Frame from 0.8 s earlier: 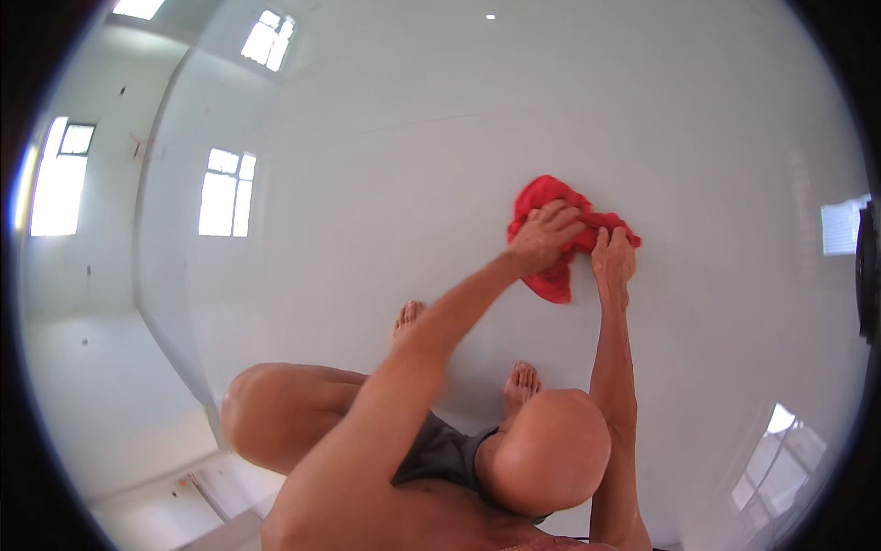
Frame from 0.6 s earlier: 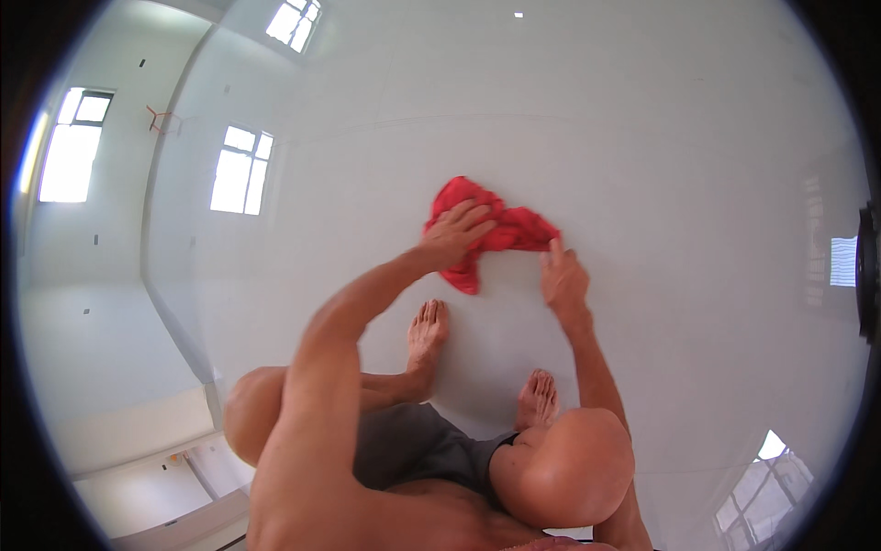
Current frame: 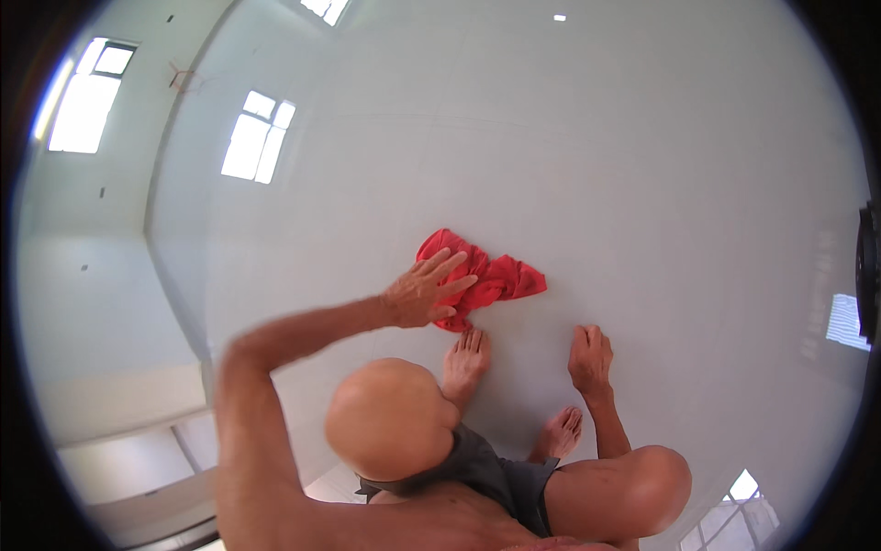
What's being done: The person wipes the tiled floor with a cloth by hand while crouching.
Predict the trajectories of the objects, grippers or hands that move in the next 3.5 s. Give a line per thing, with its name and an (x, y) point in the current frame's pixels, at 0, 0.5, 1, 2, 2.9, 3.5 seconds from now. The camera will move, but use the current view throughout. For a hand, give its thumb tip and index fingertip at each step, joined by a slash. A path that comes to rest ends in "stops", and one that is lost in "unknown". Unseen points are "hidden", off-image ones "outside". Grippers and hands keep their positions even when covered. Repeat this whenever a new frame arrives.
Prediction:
red cloth: (468, 277) (478, 256) (455, 291) (569, 237) (380, 286) (566, 210)
left hand: (450, 309)/(472, 275) (501, 258)/(504, 235) (474, 295)/(466, 273) (595, 233)/(594, 211) (387, 275)/(376, 265) (595, 227)/(604, 205)
right hand: (579, 335)/(580, 325) (655, 423)/(653, 417) (652, 451)/(650, 448) (625, 456)/(623, 454) (620, 351)/(616, 353) (610, 334)/(608, 336)

